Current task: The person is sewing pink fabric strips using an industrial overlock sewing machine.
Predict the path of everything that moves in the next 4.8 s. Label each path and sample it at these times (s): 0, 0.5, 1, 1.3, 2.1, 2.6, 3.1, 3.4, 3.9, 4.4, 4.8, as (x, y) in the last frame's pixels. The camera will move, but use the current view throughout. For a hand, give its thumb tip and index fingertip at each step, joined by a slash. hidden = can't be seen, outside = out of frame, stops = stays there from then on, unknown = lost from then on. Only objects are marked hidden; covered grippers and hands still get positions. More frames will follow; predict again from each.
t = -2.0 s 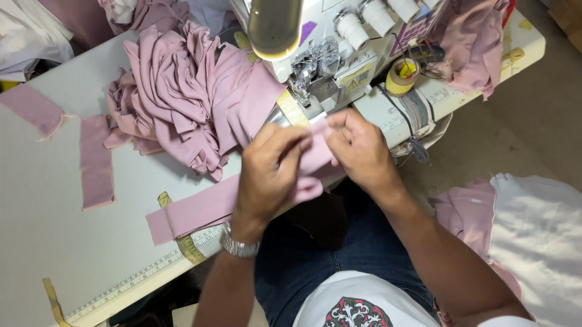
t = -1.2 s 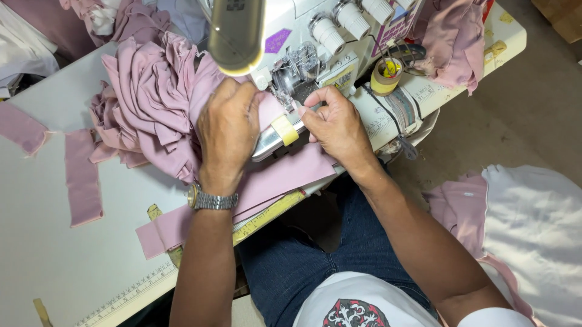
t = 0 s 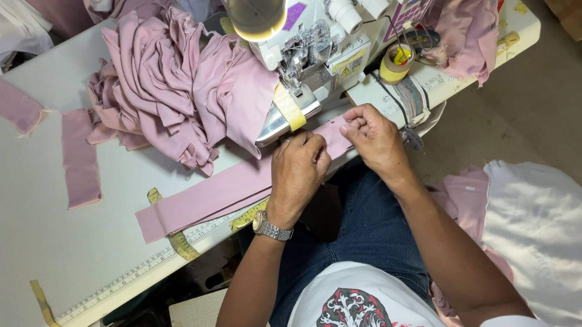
pink fabric strip: (244, 182) (245, 181) (249, 177) (255, 177) (244, 177) (240, 175) (306, 192) (326, 195) (324, 191) (319, 121) (308, 104)
left hand: (324, 150)/(324, 149) (313, 146)/(316, 143) (334, 144)/(331, 134) (344, 142)/(342, 136) (328, 152)/(328, 147) (131, 243)/(121, 209) (297, 194)/(300, 190) (333, 172)/(330, 175) (327, 169)/(316, 173) (308, 110)/(314, 106) (289, 89)/(297, 89)
right hand: (343, 129)/(346, 118) (348, 130)/(343, 133) (351, 135)/(348, 120) (366, 128)/(364, 119) (331, 143)/(335, 135) (336, 114)/(340, 121) (330, 170)/(324, 167) (333, 170)/(325, 173) (332, 178)/(321, 178) (331, 114)/(325, 99) (323, 106)/(318, 90)

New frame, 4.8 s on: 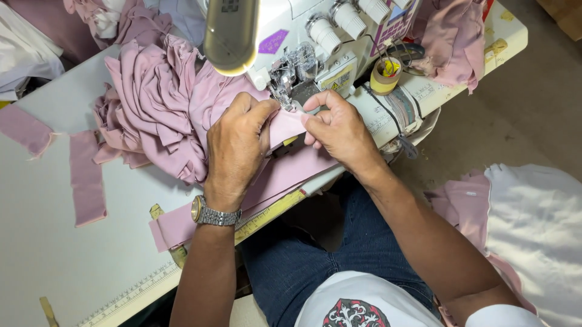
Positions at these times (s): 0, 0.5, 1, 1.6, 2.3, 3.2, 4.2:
pink fabric strip: (286, 127) (291, 128) (274, 117) hidden hidden hidden hidden
pink fabric strip: (268, 183) (268, 183) (268, 183) (248, 194) (258, 191) (306, 210) (308, 193)
left hand: (271, 111)/(279, 110) (273, 117)/(282, 115) (260, 103)/(265, 107) (329, 162)/(324, 156) (122, 269)/(117, 242) (307, 187)/(308, 188) (295, 178)/(287, 165)
right hand: (307, 124)/(302, 109) (310, 122)/(300, 103) (304, 114)/(303, 101) (360, 133)/(358, 129) (380, 127)/(378, 134) (313, 184)/(309, 189) (325, 175)/(318, 174)

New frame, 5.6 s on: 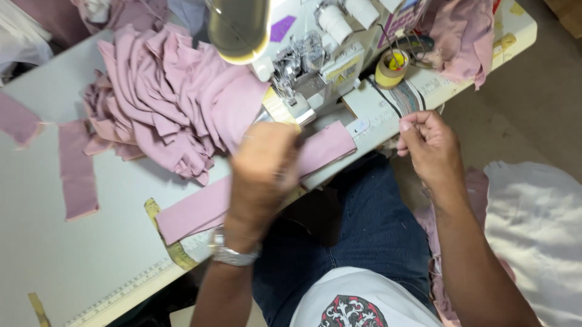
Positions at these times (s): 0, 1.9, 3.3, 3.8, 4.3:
pink fabric strip: (218, 198) (276, 213) (279, 222) (292, 184) (283, 121)
left hand: (300, 136)/(304, 135) (299, 203)/(299, 186) (300, 188)/(298, 188) (290, 149)/(288, 140) (271, 107)/(277, 105)
right hand: (405, 124)/(404, 119) (316, 183)/(308, 180) (308, 188)/(298, 193) (311, 141)/(305, 139) (302, 115)/(303, 104)

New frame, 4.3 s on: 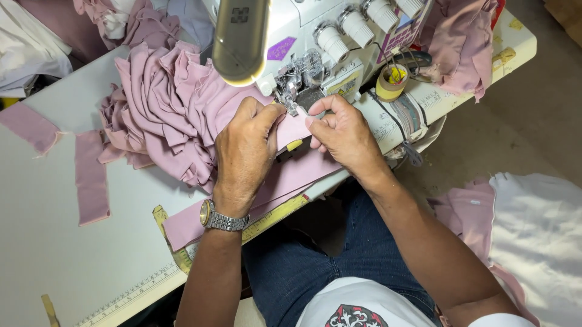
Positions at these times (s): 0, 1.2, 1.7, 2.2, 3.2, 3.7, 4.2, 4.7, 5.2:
pink fabric strip: (273, 184) (250, 196) (286, 177) (302, 207) (308, 191) (287, 133) (251, 99) hidden hidden
pink fabric strip: hidden hidden hidden (227, 208) (227, 208) (227, 208) (227, 208) (257, 196) (254, 201)
left hand: (279, 116)/(285, 115) (338, 158)/(339, 155) (185, 233)/(188, 207) (281, 208)/(284, 206) (301, 178)/(296, 165) (276, 119)/(282, 116) (244, 84)/(246, 84) (340, 154)/(338, 148) (339, 160)/(340, 158)
right hand: (309, 124)/(310, 113) (378, 145)/(373, 147) (379, 127)/(373, 135) (319, 181)/(312, 184) (320, 167)/(313, 167) (305, 128)/(305, 116) (310, 126)/(312, 120) (369, 147)/(368, 143) (369, 145)/(363, 150)

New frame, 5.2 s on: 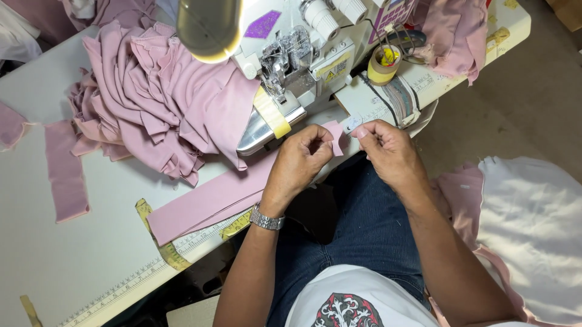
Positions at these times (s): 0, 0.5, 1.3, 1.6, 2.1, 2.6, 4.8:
pink fabric strip: (244, 188) (277, 175) (305, 187) (305, 192) (295, 192) (285, 121) hidden
left hand: (332, 145)/(333, 143) (247, 189)/(240, 165) (305, 175)/(306, 177) (310, 173)/(306, 178) (305, 172)/(294, 171) (278, 111)/(282, 109) unknown
right hand: (362, 129)/(356, 134) (309, 154)/(307, 165) (309, 166)/(304, 172) (308, 172)/(303, 179) (304, 181)/(298, 180) (301, 115)/(301, 102) (402, 210)/(405, 210)

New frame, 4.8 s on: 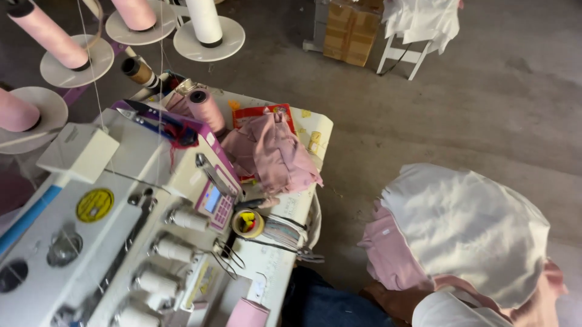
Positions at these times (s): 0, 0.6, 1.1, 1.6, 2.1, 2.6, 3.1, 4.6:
pink fabric strip: (246, 316) (246, 316) (246, 316) (246, 316) (246, 316) outside outside outside
right hand: (365, 270)/(366, 267) (346, 246)/(345, 242) (345, 246)/(341, 241) (343, 265)/(340, 267) (335, 300)/(325, 298) outside/(283, 326) outside outside

